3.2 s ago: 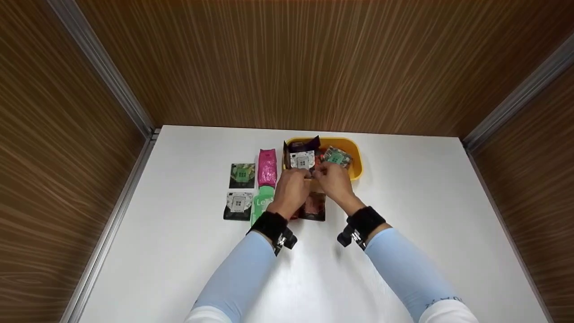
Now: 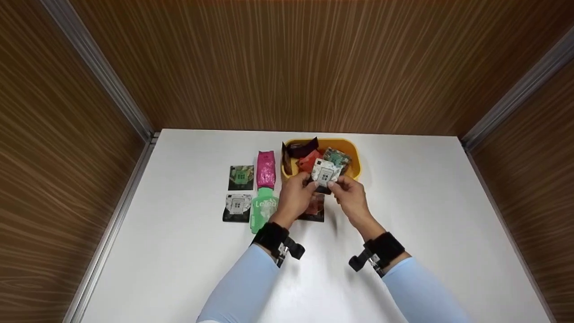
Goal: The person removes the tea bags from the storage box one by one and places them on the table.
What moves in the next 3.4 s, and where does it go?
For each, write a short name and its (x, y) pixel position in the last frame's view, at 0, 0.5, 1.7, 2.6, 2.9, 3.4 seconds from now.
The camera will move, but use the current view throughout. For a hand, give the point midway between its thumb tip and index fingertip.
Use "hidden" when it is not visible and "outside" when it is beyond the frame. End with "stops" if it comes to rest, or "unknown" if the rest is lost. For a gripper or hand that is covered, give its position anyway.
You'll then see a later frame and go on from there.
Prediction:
white and black tea bag: (325, 175) (336, 200) (336, 207) stops
left hand: (321, 180) (330, 204) (327, 222) (331, 218) (331, 198) (323, 178)
right hand: (335, 182) (347, 207) (350, 209) (355, 204) (342, 189) (326, 168)

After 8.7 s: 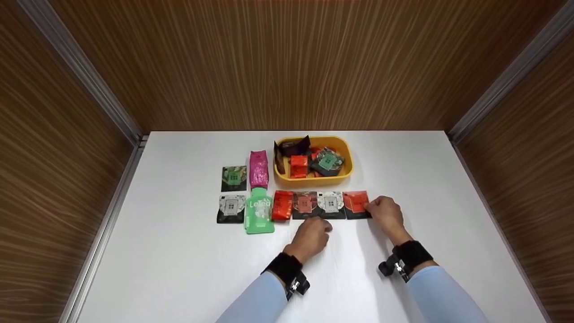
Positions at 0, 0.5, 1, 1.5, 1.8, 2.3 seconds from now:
dark green tea bag: (327, 162) (327, 162) (327, 162) (323, 158) (320, 162) (315, 157)
left hand: (332, 231) (332, 234) (320, 190) (320, 176) (318, 178) (310, 158)
right hand: (373, 205) (376, 197) (352, 165) (332, 160) (334, 162) (327, 155)

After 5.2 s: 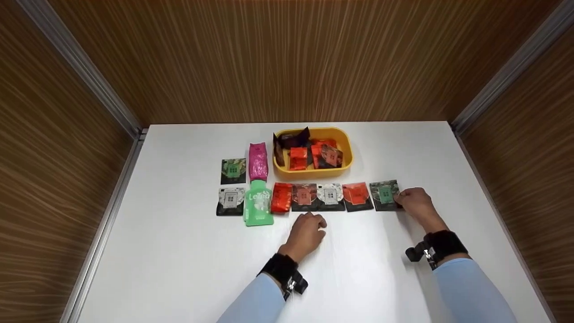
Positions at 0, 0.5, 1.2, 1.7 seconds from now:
left hand: (329, 228) (329, 228) (329, 198) (322, 166)
right hand: (400, 197) (398, 198) (378, 174) (338, 153)

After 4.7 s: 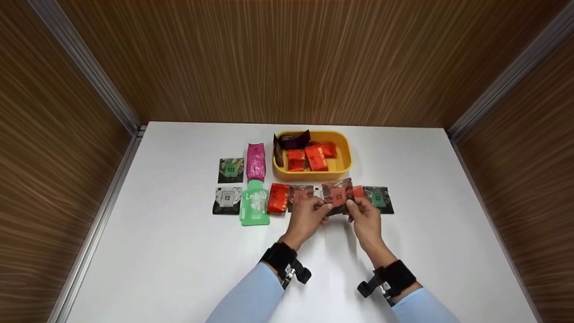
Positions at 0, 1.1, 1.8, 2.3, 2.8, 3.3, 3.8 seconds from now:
reddish brown tea bag: (337, 196) (404, 199) (404, 200) (404, 202) (403, 199) (399, 198) (405, 199)
left hand: (335, 207) (329, 231) (329, 231) (329, 231) (328, 231) (329, 227) (305, 166)
right hand: (353, 199) (420, 203) (423, 205) (426, 205) (412, 203) (406, 192) (349, 163)

